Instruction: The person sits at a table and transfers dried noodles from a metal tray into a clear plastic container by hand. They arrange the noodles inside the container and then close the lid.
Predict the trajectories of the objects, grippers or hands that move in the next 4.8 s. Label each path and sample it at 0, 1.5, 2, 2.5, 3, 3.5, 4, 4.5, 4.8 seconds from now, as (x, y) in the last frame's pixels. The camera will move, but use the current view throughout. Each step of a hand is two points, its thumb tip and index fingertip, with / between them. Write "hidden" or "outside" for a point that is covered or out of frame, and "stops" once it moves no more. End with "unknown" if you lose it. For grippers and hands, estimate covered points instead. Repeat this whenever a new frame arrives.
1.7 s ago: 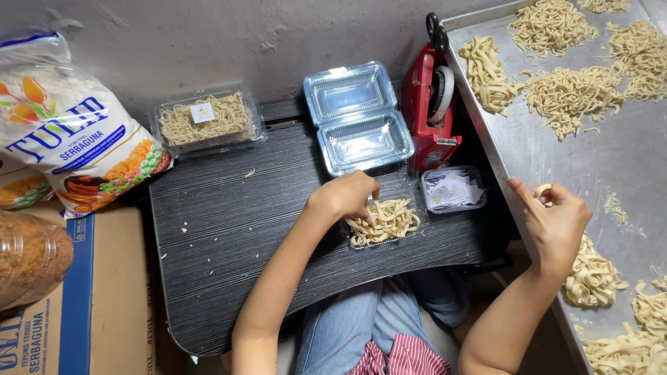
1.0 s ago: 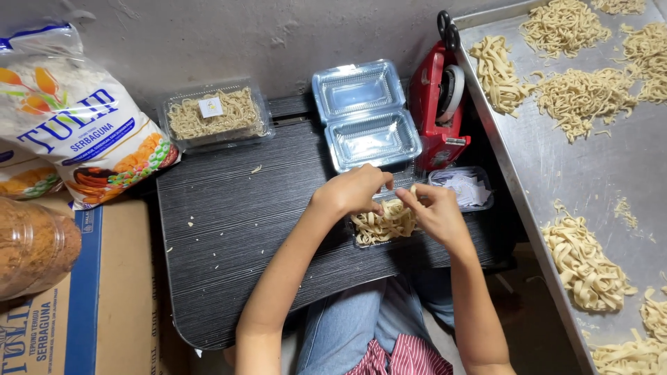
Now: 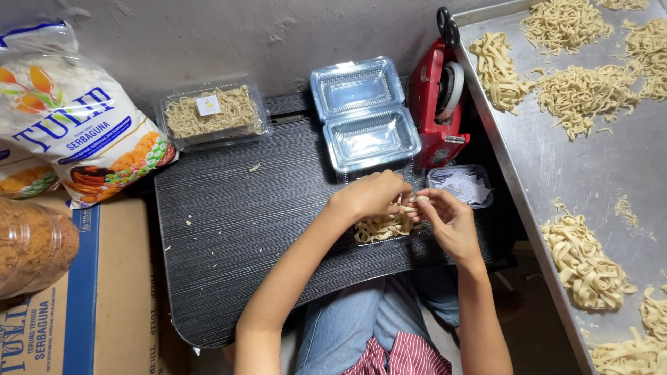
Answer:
left hand: (402, 212)/(400, 204) (399, 191)/(399, 195) (405, 203)/(403, 203) (402, 208)/(406, 207) (393, 212)/(397, 209) (405, 213)/(406, 208) (408, 217)/(427, 203) (409, 219)/(426, 200) (408, 216)/(424, 198)
right hand: (421, 200)/(417, 190) (420, 204)/(416, 194) (405, 213)/(411, 206) (411, 210)/(412, 204) (440, 199)/(436, 196) (433, 210)/(434, 209) (553, 199)/(561, 182) (526, 192)/(521, 185) (524, 197)/(533, 187)

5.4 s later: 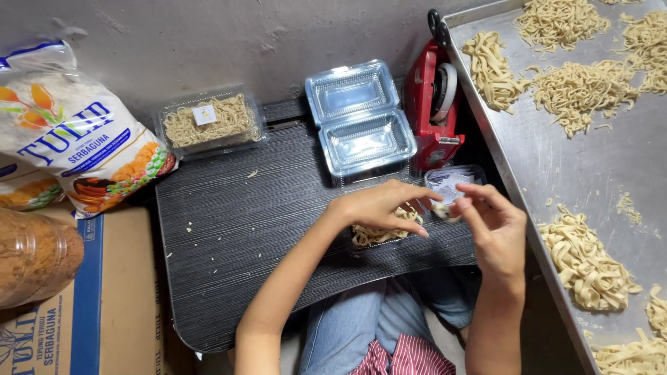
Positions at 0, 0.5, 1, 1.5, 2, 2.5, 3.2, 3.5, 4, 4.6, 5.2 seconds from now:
small pinch of dried noodles: (445, 209) (407, 198) stops
long dried noodle strand: hidden hidden hidden hidden hidden hidden hidden (514, 85) (525, 105) (520, 130) (393, 221)
left hand: (429, 237)/(440, 206) (385, 215)/(381, 216) (370, 223)/(363, 219) (369, 226)/(366, 221) (368, 231)/(364, 224) (369, 228)/(367, 225) (374, 230)/(368, 224) (374, 229)/(367, 223) (372, 229)/(369, 222) (376, 224)/(368, 217) (380, 232)/(375, 226)
right hand: (459, 200)/(460, 185) (424, 203)/(427, 189) (407, 207)/(403, 197) (371, 241)/(370, 239) (566, 67)/(550, 59) (529, 73)/(537, 64) (526, 70)/(534, 77) (506, 88)/(514, 80) (523, 103)/(528, 99) (537, 117)/(545, 110) (404, 223)/(407, 219)

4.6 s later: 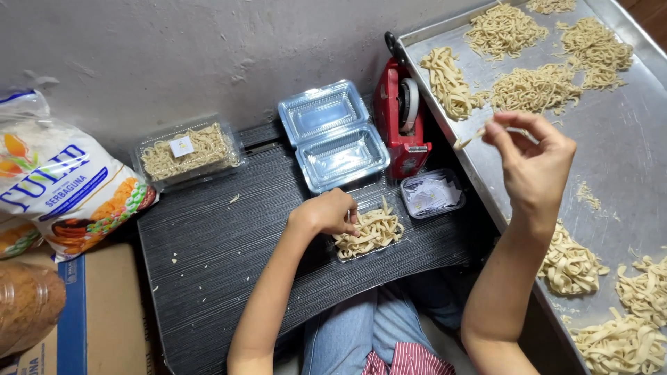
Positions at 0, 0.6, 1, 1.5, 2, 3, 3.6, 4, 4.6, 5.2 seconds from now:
clear plastic clamshell container: (368, 226) (362, 227) (365, 227) (363, 228) (363, 230) (360, 241) (355, 243) (361, 242) (353, 238) (329, 213)
bunch of wide dried noodles: (370, 231) (364, 234) (366, 234) (365, 230) (363, 235) (361, 242) (358, 244) (364, 240) (354, 238) (328, 204)
long dried noodle strand: (473, 135) (374, 231) hidden hidden hidden hidden hidden hidden hidden hidden
left hand: (357, 236)/(350, 229) (363, 243)/(358, 238) (356, 236)/(355, 224) (319, 212)/(310, 207) (332, 220)/(315, 214) (343, 301)/(361, 248) (327, 259)/(346, 219) (353, 299)/(370, 248) (323, 226)/(341, 221) (288, 207)/(308, 199)
right hand: (486, 123)/(492, 116) (384, 231)/(386, 228) (383, 234)/(380, 233) (349, 264)/(345, 245) (400, 240)/(400, 229) (405, 254)/(429, 229) (359, 276)/(358, 265) (408, 258)/(423, 277) (391, 225)/(390, 202) (402, 219)/(382, 208)

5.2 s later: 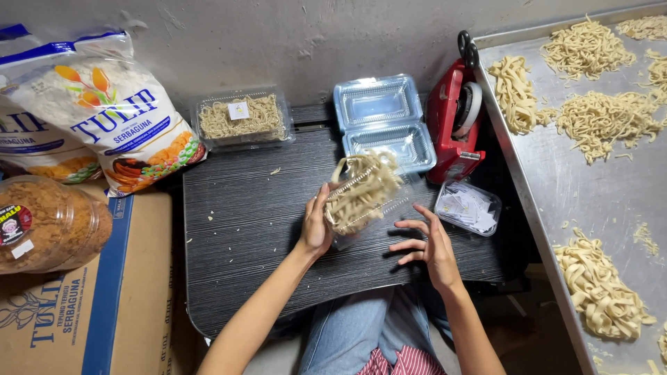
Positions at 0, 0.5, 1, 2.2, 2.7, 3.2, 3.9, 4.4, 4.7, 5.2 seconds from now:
clear plastic clamshell container: (363, 200) (387, 213) (386, 220) (388, 230) (388, 231) (386, 232) (389, 230) (380, 225) stops
bunch of wide dried noodles: (363, 192) (387, 210) (391, 216) (388, 228) (387, 228) (385, 229) (387, 228) (379, 233) (375, 237) (381, 232)
left hand: (324, 186)/(345, 183) (355, 218)/(370, 208) (367, 236)/(381, 219) (374, 276)/(387, 235) (372, 274)/(387, 234) (371, 269)/(387, 234) (378, 273)/(391, 243) (351, 250)/(349, 172) (353, 224)/(349, 171) (354, 224)/(350, 172)
right hand: (437, 221)/(416, 206) (438, 213)/(419, 200) (416, 241)/(432, 210) (410, 234)/(414, 227) (415, 209)/(425, 204) (403, 246)/(403, 237) (399, 260)/(402, 235) (382, 250)/(386, 211) (381, 253)/(383, 234) (394, 241)/(392, 220)

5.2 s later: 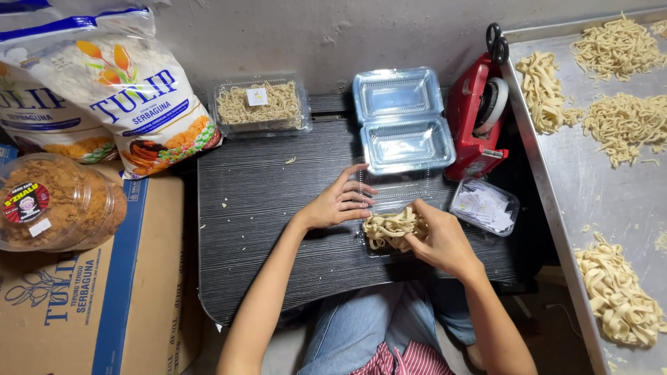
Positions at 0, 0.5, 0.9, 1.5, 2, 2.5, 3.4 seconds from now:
right hand: (408, 237)/(407, 216) (409, 225)/(403, 218) (417, 232)/(409, 217) (409, 246)/(411, 213) (380, 241)/(372, 219) (408, 244)/(413, 221) (411, 256)/(411, 234)

